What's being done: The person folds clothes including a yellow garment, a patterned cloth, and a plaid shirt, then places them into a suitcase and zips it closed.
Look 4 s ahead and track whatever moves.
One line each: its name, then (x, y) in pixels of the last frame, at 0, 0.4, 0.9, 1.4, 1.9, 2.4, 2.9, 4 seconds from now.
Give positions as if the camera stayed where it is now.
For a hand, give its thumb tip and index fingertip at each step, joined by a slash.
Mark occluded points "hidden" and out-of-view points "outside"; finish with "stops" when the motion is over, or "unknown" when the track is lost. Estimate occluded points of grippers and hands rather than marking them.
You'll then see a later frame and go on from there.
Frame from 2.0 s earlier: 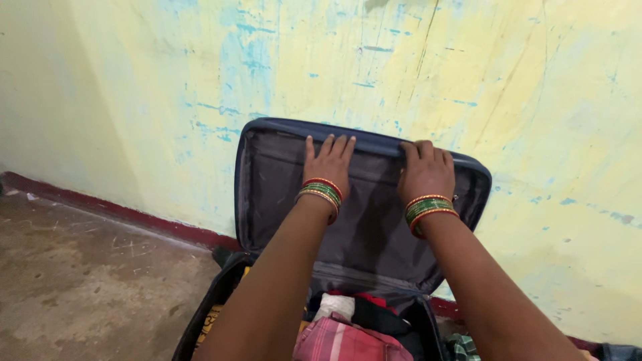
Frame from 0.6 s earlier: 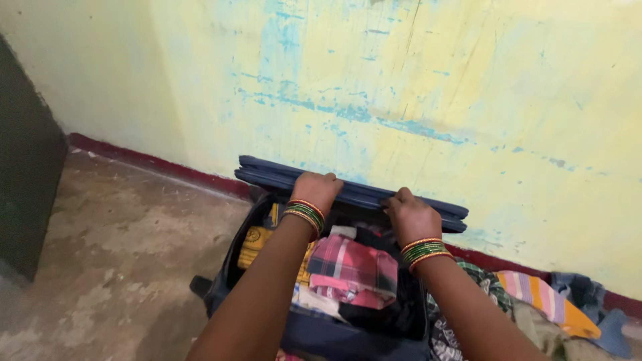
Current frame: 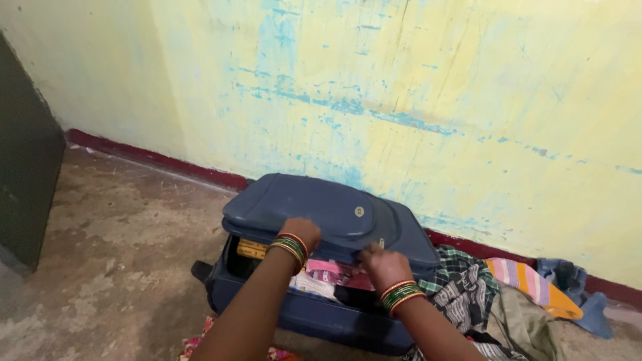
navy blue suitcase: (326, 259) (322, 253) (321, 248) (323, 250) (320, 251) (313, 250) (305, 253) (305, 248)
left hand: (312, 245)/(311, 242) (308, 266)/(305, 262) (307, 281)/(306, 276) (306, 301)/(303, 294) (339, 282)/(334, 276) (396, 274)/(395, 249) (407, 236)/(402, 217) (406, 232)/(403, 214)
right hand: (364, 264)/(364, 257) (356, 290)/(358, 282) (356, 304)/(358, 301) (356, 302)/(358, 302) (375, 278)/(375, 276) (415, 265)/(422, 253) (415, 233)/(412, 244) (410, 229)/(407, 222)

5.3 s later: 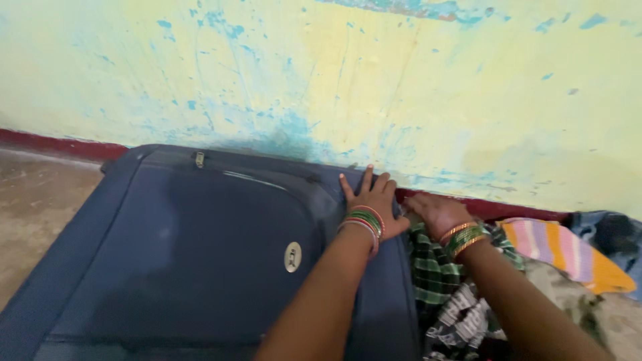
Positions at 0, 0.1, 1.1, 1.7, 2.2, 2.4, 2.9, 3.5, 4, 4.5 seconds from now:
navy blue suitcase: (221, 263) (216, 262) (228, 290) (229, 285) (237, 281) (231, 284) (229, 284) (225, 288) (232, 286) (231, 287)
left hand: (405, 224)/(390, 182) (401, 225)/(389, 183) outside/(417, 303) outside/(425, 323) outside/(430, 313) outside/(427, 316) outside/(424, 314) outside/(421, 311) outside/(425, 310) outside/(403, 314)
right hand: (420, 216)/(404, 199) (428, 228)/(410, 210) (440, 294)/(425, 277) (425, 298)/(424, 278) (426, 271)/(418, 254) (436, 275)/(423, 266) (447, 308)/(429, 293) (450, 322)/(433, 312) (450, 327)/(445, 321) (453, 349)/(444, 339)

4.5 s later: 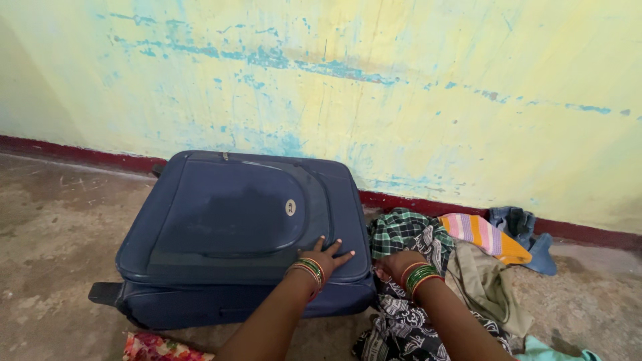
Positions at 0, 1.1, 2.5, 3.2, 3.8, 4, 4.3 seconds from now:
left hand: (313, 289)/(355, 253) (340, 289)/(356, 253) (340, 284)/(356, 255) (340, 281)/(357, 254) (325, 274)/(346, 256) (329, 278)/(354, 256) (300, 287)/(336, 254)
right hand: (386, 274)/(382, 272) (386, 281)/(388, 282) (382, 284)/(389, 288) (373, 292)/(369, 291) (370, 280)/(370, 290) (355, 286)/(356, 291) (335, 294)/(337, 292)

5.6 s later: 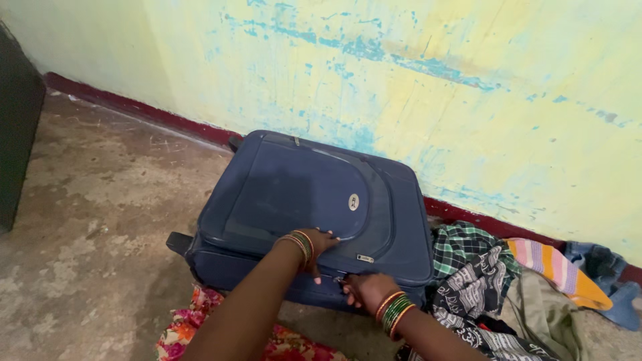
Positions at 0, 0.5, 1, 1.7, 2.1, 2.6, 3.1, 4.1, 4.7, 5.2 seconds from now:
left hand: (312, 284)/(337, 239) (292, 278)/(335, 240) (273, 271)/(297, 231) (263, 255)/(282, 238) (257, 257)/(283, 241) (246, 260)/(268, 234) (219, 209)/(211, 208) (211, 239)/(206, 236) (194, 242)/(194, 236) (193, 207)/(195, 210)
right hand: (349, 287)/(349, 293) (319, 285)/(316, 287) (323, 293)/(323, 286) (323, 285)/(325, 292) (306, 283)/(304, 283) (276, 279)/(277, 281) (215, 273)/(214, 273) (220, 241)/(222, 223) (224, 240)/(224, 234) (224, 240)/(224, 235)

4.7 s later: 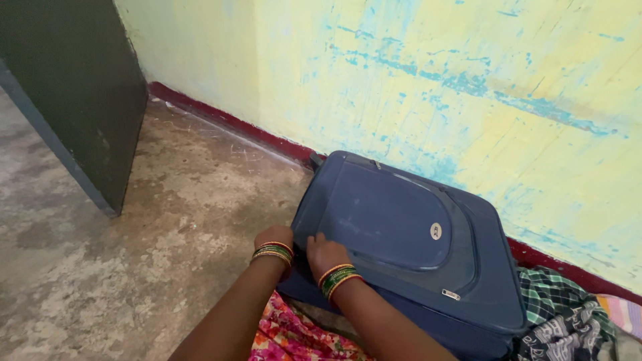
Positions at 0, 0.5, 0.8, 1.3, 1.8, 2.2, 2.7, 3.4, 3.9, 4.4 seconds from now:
navy blue suitcase: (403, 256) (401, 251) (398, 249) (396, 237) (397, 237) (396, 232) (397, 230) (400, 230) (405, 235) (385, 250)
left hand: (283, 251)/(283, 245) (281, 217)/(282, 220) (285, 208)/(286, 209) (290, 203)/(289, 202) (297, 193)/(299, 191) (303, 182)/(305, 182) (310, 170)/(313, 168) (319, 161)/(323, 161) (320, 166)/(323, 160) (367, 190)/(364, 170)
right hand: (315, 254)/(315, 248) (316, 254)/(317, 250) (303, 259)/(317, 247) (308, 224)/(314, 197) (311, 229)/(317, 202) (326, 217)/(333, 193) (330, 211)/(337, 188) (332, 180)/(341, 163) (346, 190)/(355, 169) (417, 211)/(432, 196)

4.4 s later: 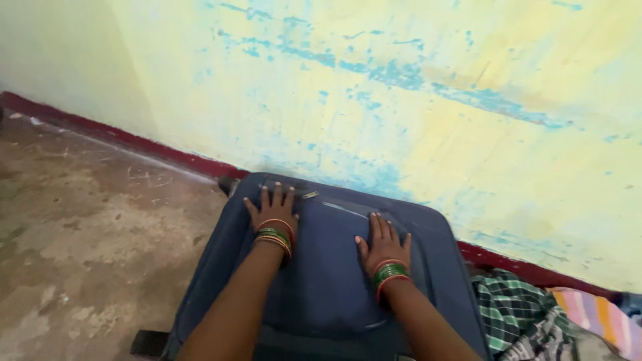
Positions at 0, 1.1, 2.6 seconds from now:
left hand: (296, 214)/(290, 187) (362, 161)/(349, 178) (348, 169)/(381, 170)
right hand: (357, 236)/(374, 212) (453, 202)/(430, 201) (641, 265)/(536, 227)

